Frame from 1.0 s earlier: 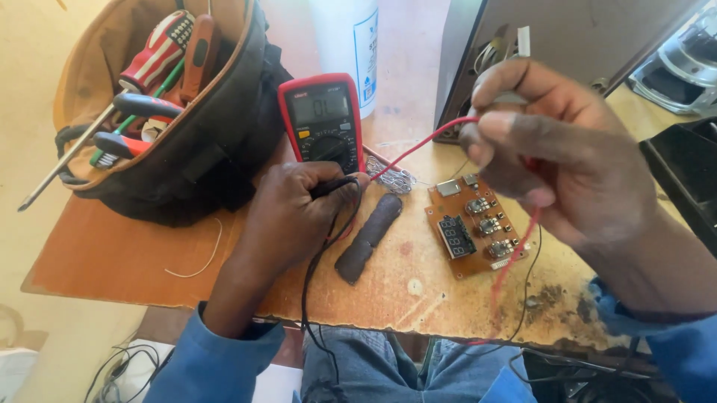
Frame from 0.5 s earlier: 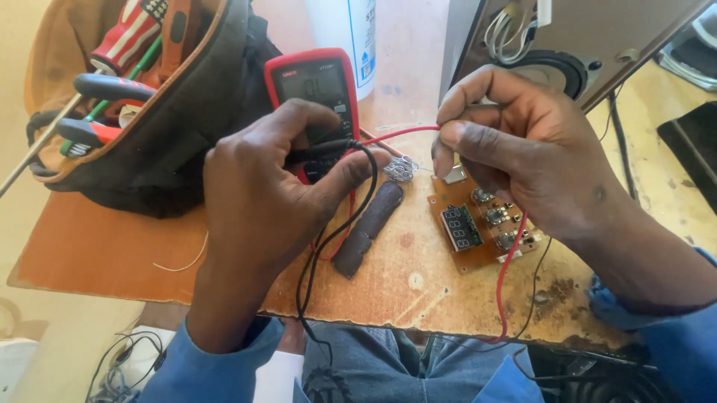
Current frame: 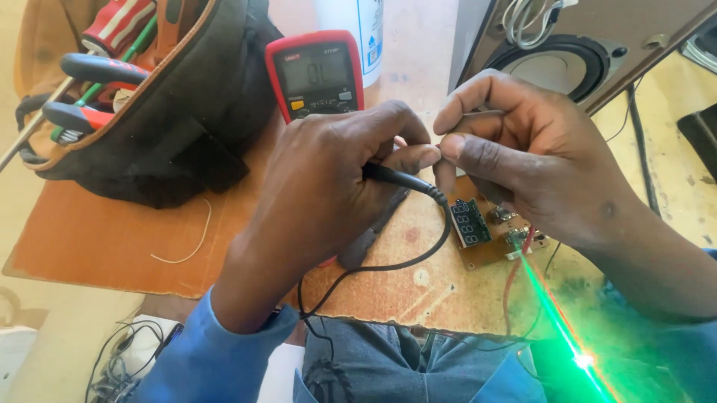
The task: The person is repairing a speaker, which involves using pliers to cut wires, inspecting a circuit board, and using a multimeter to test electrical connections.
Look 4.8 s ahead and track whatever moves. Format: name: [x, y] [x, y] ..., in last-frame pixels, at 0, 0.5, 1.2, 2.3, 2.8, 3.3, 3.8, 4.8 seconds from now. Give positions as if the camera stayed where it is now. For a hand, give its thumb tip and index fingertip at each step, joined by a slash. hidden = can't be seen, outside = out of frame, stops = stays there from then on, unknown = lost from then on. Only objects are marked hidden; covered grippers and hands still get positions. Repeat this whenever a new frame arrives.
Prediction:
red multimeter probe with lead: [439, 146] [537, 51] [511, 91] outside [617, 157] [615, 64] [596, 123] [543, 161]
black multimeter probe with lead: [390, 176] [337, 139] [399, 154] [256, 111] [325, 101] hidden [442, 175] [443, 177]
left hand: [438, 152]/[415, 153] [343, 126]/[333, 125] [431, 93]/[402, 106] [278, 42]/[260, 112] unknown
right hand: [443, 147]/[442, 134] [600, 43]/[574, 30] [560, 102]/[535, 75] outside [632, 45]/[585, 33] [533, 74]/[532, 99] [630, 119]/[559, 95] [541, 158]/[504, 142]

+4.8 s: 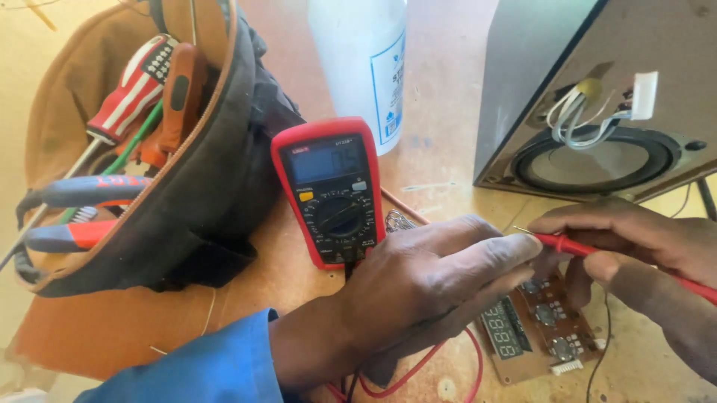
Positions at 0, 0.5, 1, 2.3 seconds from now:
red multimeter probe with lead: [588, 251] outside [673, 242] [667, 283]
black multimeter probe with lead: [470, 315] [470, 305] [470, 292] [495, 332]
left hand: [525, 275]/[537, 240] [524, 288]/[547, 248] [527, 290]/[533, 263] [518, 314]/[545, 300]
right hand: [586, 251]/[539, 219] [629, 241]/[591, 225] outside/[694, 226] [579, 293]/[562, 285]

